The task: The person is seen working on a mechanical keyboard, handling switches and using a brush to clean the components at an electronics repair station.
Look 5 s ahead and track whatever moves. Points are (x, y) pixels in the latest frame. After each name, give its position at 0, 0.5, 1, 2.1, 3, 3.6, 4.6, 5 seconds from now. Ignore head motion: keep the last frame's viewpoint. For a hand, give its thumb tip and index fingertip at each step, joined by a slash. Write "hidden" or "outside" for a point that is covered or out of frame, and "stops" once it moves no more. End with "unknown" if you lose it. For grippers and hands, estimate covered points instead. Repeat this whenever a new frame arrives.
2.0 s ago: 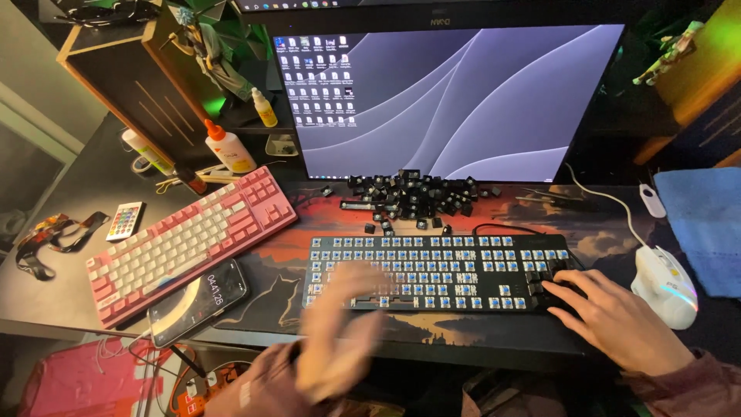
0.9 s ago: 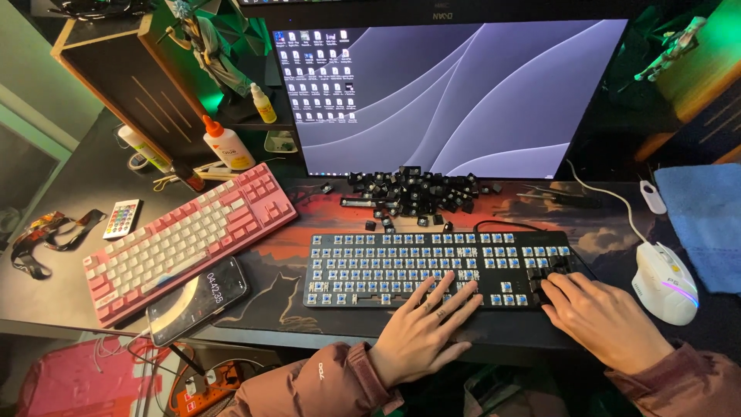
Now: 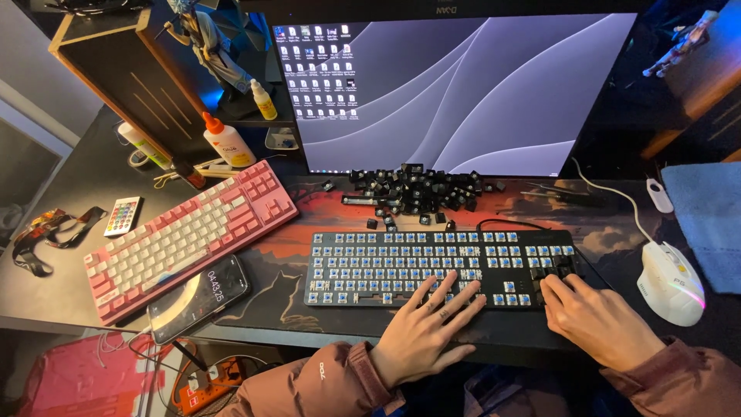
right hand: (563, 298)/(556, 297) (557, 306)/(540, 289) (583, 299)/(534, 287) (564, 304)/(530, 296) (565, 301)/(528, 297) (560, 305)/(546, 273) (593, 284)/(583, 271) (600, 338)/(601, 311)

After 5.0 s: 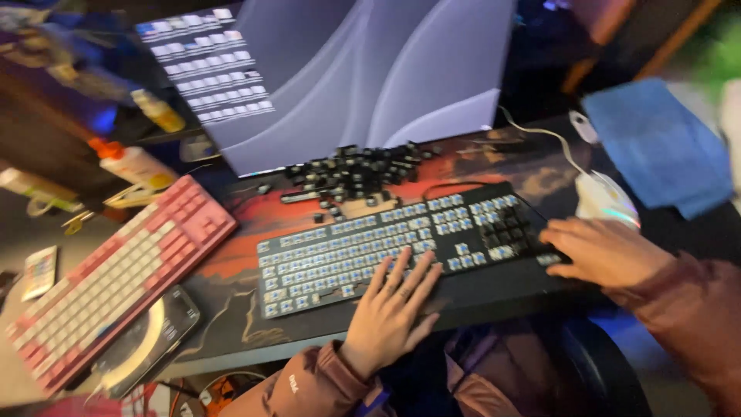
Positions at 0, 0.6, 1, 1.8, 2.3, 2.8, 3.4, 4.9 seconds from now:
black keycap: hidden (449, 179) (434, 151) stops
right hand: (553, 274)/(550, 248) (459, 200)/(450, 174) (477, 229)/(465, 207) (496, 248)/(480, 224) (494, 245)/(482, 222) (496, 241)/(488, 232) (493, 242)/(499, 237) (518, 224)/(511, 202)

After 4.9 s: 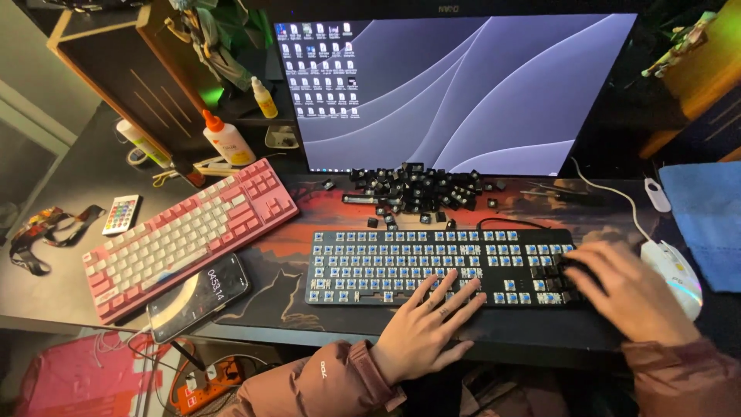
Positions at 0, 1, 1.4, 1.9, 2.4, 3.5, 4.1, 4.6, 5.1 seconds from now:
white wired mouse: (674, 276) (660, 274) (657, 273) (669, 277) (667, 273) (665, 270) (672, 275) (678, 281) (658, 278)
left hand: (475, 345)/(485, 295) (473, 346)/(484, 294) (474, 344)/(486, 293) (514, 303)/(518, 265) (511, 276)/(525, 263) (531, 264)/(536, 281) (509, 240)/(529, 214) (488, 225)/(488, 223) (527, 280)/(534, 272)
right hand: (574, 273)/(570, 251) (649, 277)/(664, 241) (643, 279)/(662, 244) (650, 283)/(666, 245) (650, 281)/(660, 246) (652, 280)/(665, 247) (649, 283)/(668, 251) (649, 285)/(658, 251) (645, 282)/(643, 253)

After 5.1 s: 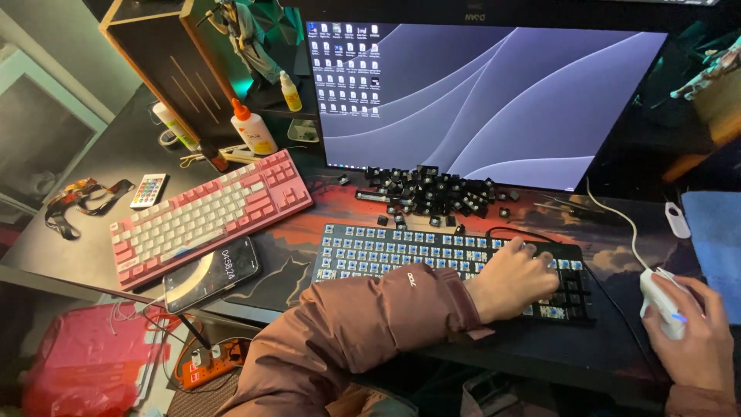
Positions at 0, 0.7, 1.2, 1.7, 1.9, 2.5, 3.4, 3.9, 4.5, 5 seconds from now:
white wired mouse: (663, 302) (672, 304) (679, 304) stops
left hand: (532, 293)/(541, 286) (544, 309)/(543, 307) (547, 307)/(558, 295) (549, 313)/(565, 301) (548, 298)/(557, 292) (555, 292)/(555, 304) (525, 239)/(532, 230) (549, 277)/(552, 263) (541, 268)/(545, 275) (549, 282)/(559, 284)
right hand: (657, 310)/(658, 279) (665, 307)/(672, 277) (672, 309)/(683, 279) (674, 309)/(688, 282) (674, 309)/(689, 281) (673, 308)/(696, 276) (672, 310)/(693, 280) (678, 309)/(699, 278) (670, 307)/(693, 276) (672, 308)/(693, 277)

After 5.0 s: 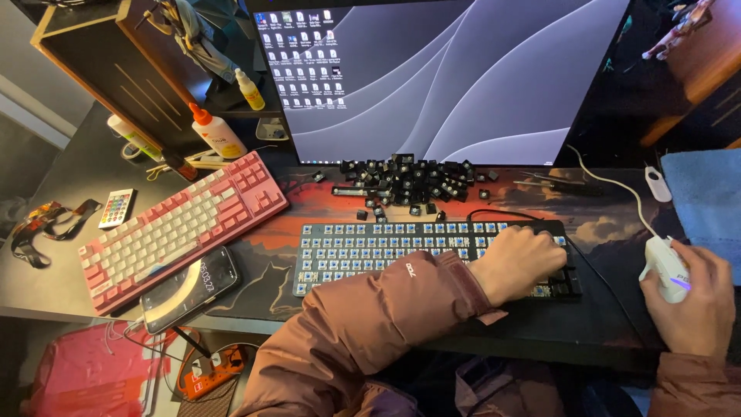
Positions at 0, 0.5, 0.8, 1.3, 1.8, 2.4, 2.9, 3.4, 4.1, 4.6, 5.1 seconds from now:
left hand: (534, 261)/(544, 262) (533, 262)/(546, 261) (536, 258)/(540, 264) (530, 236)/(538, 222) (538, 255)/(541, 244) (530, 258)/(541, 260) (530, 264)/(551, 252) (546, 266)/(549, 247) (568, 258)/(545, 239) (554, 257)/(544, 243) (530, 254)/(546, 239)

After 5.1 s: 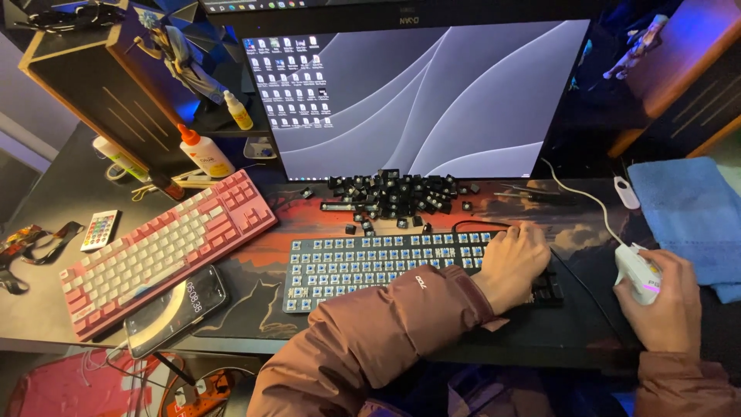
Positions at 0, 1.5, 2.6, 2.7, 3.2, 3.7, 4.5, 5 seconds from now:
left hand: (513, 262)/(527, 248) (521, 270)/(532, 269) (544, 296)/(543, 301) (545, 297)/(542, 302) (553, 305)/(548, 305) (559, 306)/(550, 305) (534, 298)/(548, 285) (411, 195)/(421, 193)
right hand: (626, 282)/(644, 254) (620, 289)/(634, 250) (623, 286)/(632, 252) (623, 286)/(631, 252) (623, 287)/(631, 253) (622, 287)/(618, 257) (616, 287)/(617, 253) (539, 272)/(531, 249)

